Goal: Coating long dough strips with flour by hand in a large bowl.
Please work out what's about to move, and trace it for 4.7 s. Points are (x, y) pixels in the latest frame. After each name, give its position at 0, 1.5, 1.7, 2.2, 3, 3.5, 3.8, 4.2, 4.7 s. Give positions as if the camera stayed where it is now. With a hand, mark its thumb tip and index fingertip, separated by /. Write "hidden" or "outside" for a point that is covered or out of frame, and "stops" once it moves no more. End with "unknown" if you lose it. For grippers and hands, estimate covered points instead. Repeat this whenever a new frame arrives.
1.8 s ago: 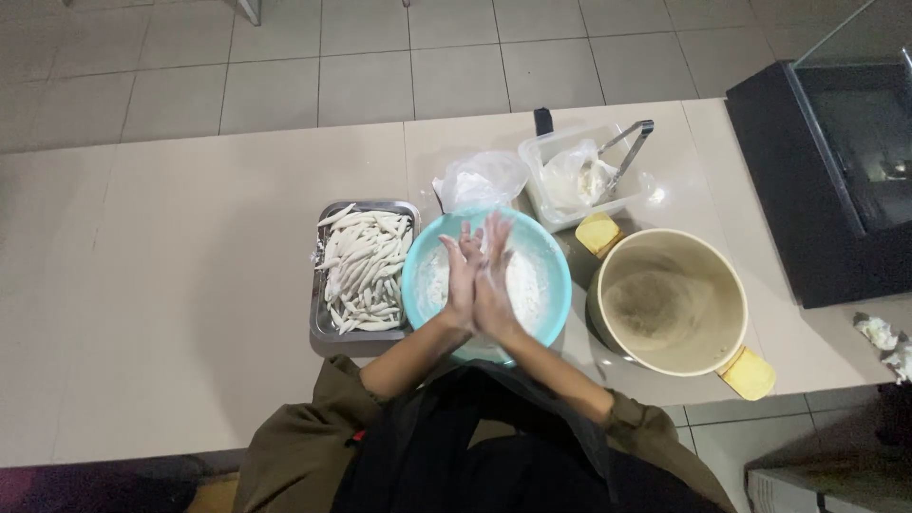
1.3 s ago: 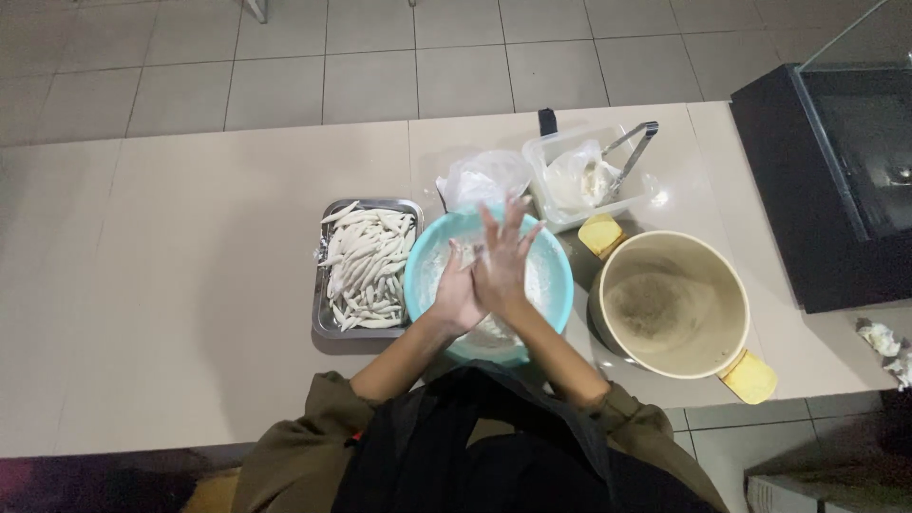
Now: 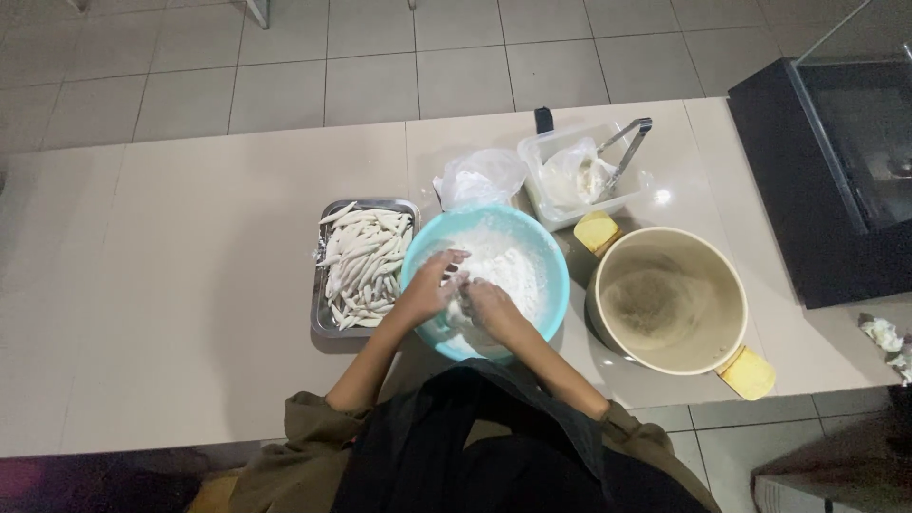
left hand: (465, 276)/(468, 257) (474, 270)/(477, 253) (460, 241)/(485, 241) (454, 232)/(491, 224) (433, 241)/(456, 220) (433, 239)/(464, 222) (448, 248)/(500, 255) (385, 243)/(376, 206) (382, 255)/(384, 222)
right hand: (466, 300)/(466, 292) (499, 265)/(499, 251) (482, 287)/(477, 251) (473, 259)/(493, 218) (489, 247)/(512, 213) (475, 263)/(468, 225) (492, 234)/(513, 198) (451, 310)/(441, 295) (448, 327)/(448, 311)

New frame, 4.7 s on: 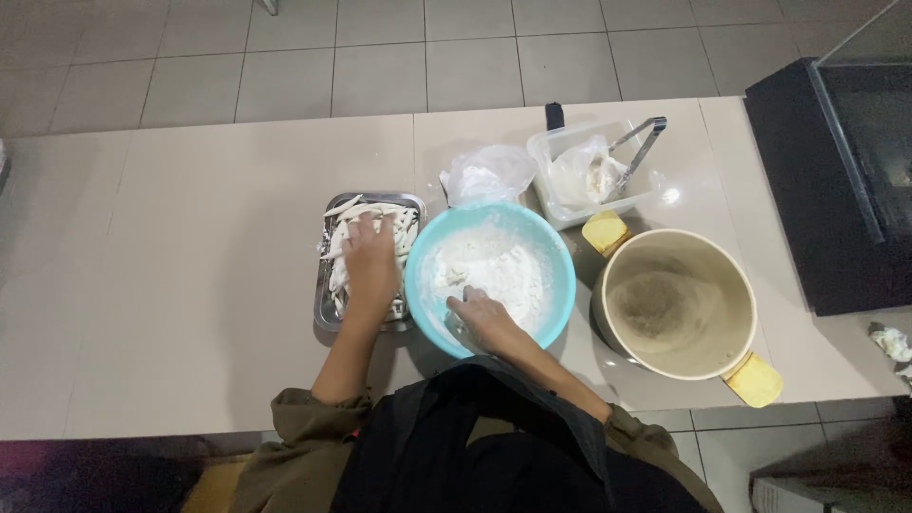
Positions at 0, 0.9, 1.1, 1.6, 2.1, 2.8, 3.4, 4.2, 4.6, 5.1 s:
white dough strip: hidden (484, 283) (484, 284) (516, 273) (495, 288) hidden hidden (468, 279) hidden hidden
left hand: (387, 252)/(390, 219) (475, 280)/(483, 274) (475, 279)/(480, 278) (481, 281)/(483, 265) (483, 245)/(512, 241) (449, 235)/(482, 220) (450, 246)/(481, 238) (452, 254)/(476, 255) (375, 256)/(373, 220) (403, 261)/(408, 234)
right hand: (452, 326)/(452, 310) (485, 288)/(481, 277) (485, 287)/(482, 280) (505, 276)/(508, 265) (512, 254)/(502, 243) (485, 273)/(488, 233) (482, 244)/(506, 206) (504, 237)/(513, 208) (452, 314)/(446, 283) (454, 327)/(457, 312)

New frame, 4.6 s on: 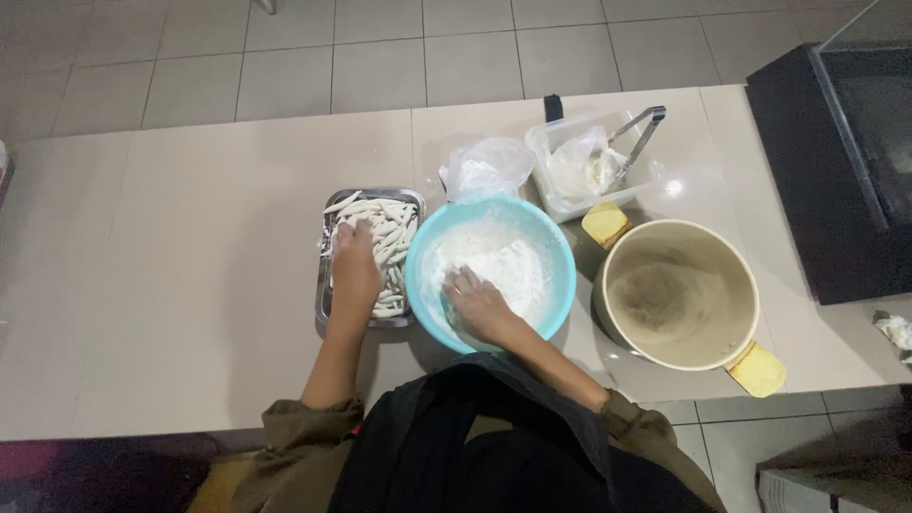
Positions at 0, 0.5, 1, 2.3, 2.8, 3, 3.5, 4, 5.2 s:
white dough strip: hidden hidden (482, 277) (516, 264) (499, 286) hidden hidden hidden hidden
left hand: (373, 254)/(369, 219) (400, 258)/(404, 232) (475, 272)/(485, 265) (480, 266)/(477, 250) (484, 246)/(505, 237) (460, 228)/(484, 225) (442, 230)/(465, 209) (447, 234)/(482, 221) (406, 247)/(409, 216)
right hand: (451, 310)/(444, 280) (454, 324)/(456, 309) (480, 285)/(479, 274) (514, 261)/(511, 247) (520, 240)/(516, 220) (493, 261)/(499, 229) (486, 260)/(500, 219) (472, 261)/(481, 219) (476, 301)/(470, 289)

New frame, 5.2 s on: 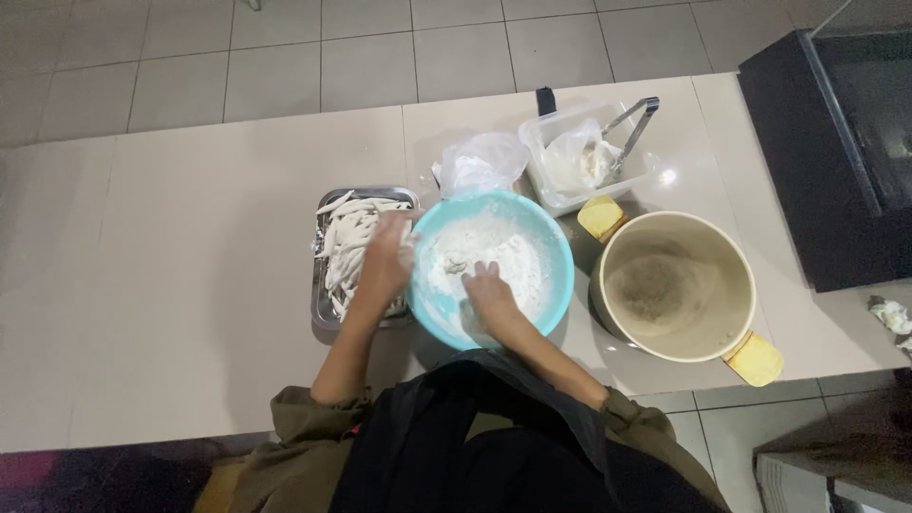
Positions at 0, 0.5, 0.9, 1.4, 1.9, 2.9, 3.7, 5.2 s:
white dough strip: hidden (486, 274) (486, 267) (525, 252) (503, 261) (497, 269) (502, 262) hidden
left hand: (403, 246)/(405, 214) (473, 262)/(493, 267) (478, 265)/(487, 262) (475, 269)/(470, 254) (302, 228)/(283, 223) (323, 226)/(318, 204) (393, 235)/(382, 215) (430, 232)/(473, 205)
right hand: (474, 298)/(468, 286) (489, 264)/(489, 259) (488, 276)/(485, 262) (518, 249)/(519, 239) (500, 264)/(494, 256) (493, 271)/(486, 266) (497, 266)/(486, 261) (469, 239)/(493, 203)

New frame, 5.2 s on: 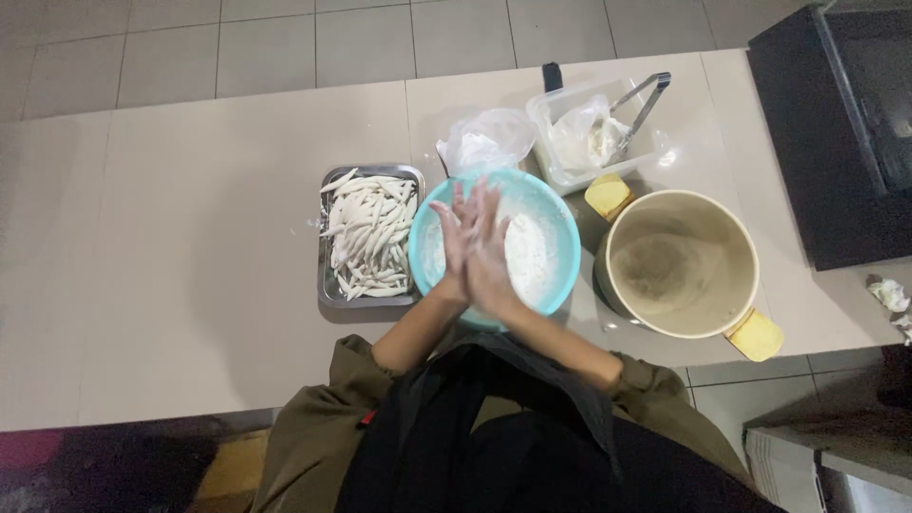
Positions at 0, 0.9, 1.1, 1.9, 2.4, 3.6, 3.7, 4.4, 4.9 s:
left hand: (431, 208)/(475, 181) (444, 205)/(476, 206) (420, 188)/(424, 159) (472, 231)/(482, 209) (486, 232)/(496, 225) (473, 197)/(505, 191) (477, 204)/(511, 196) (435, 205)/(466, 182) (433, 208)/(458, 182)
right hand: (471, 216)/(496, 179) (511, 190)/(514, 159) (500, 213)/(495, 200) (473, 268)/(472, 256) (488, 246)/(484, 230) (505, 215)/(499, 199) (509, 201)/(512, 174) (487, 236)/(495, 193) (482, 233)/(499, 189)

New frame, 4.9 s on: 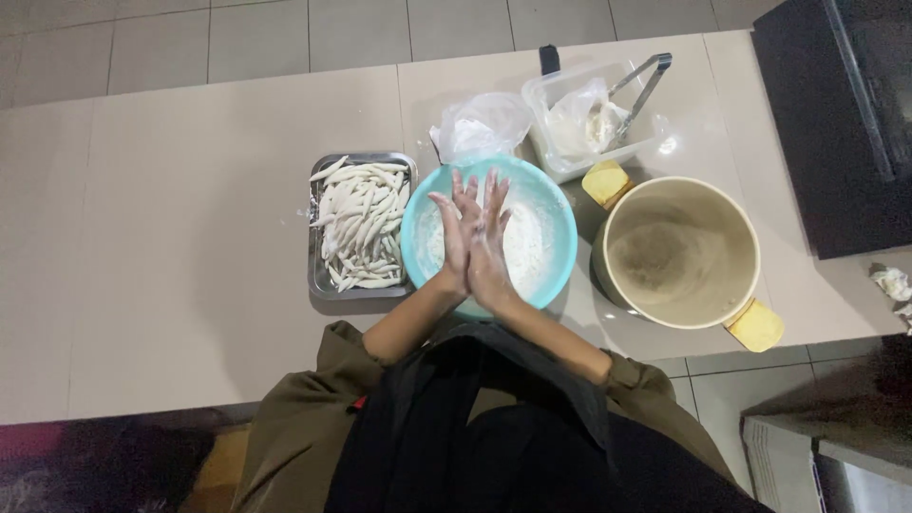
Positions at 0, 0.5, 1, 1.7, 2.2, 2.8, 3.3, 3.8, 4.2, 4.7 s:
white dough strip: hidden hidden hidden (477, 225) (500, 241) hidden hidden hidden (480, 223) hidden
left hand: (428, 196)/(454, 170) (440, 183)/(468, 181) (383, 188)/(385, 168) (464, 191)/(476, 182) (481, 187)/(518, 181) (451, 192)/(479, 176) (449, 193)/(474, 178) (450, 177)/(482, 162) (459, 185)/(514, 192) (391, 175)/(382, 151)
right hand: (477, 222)/(496, 177) (523, 178)/(539, 142) (454, 264)/(439, 238) (473, 239)/(469, 223) (517, 197)/(520, 166) (506, 201)/(514, 177) (502, 193)/(521, 156) (484, 188)/(506, 145) (492, 169)/(513, 131) (450, 250)/(448, 231)

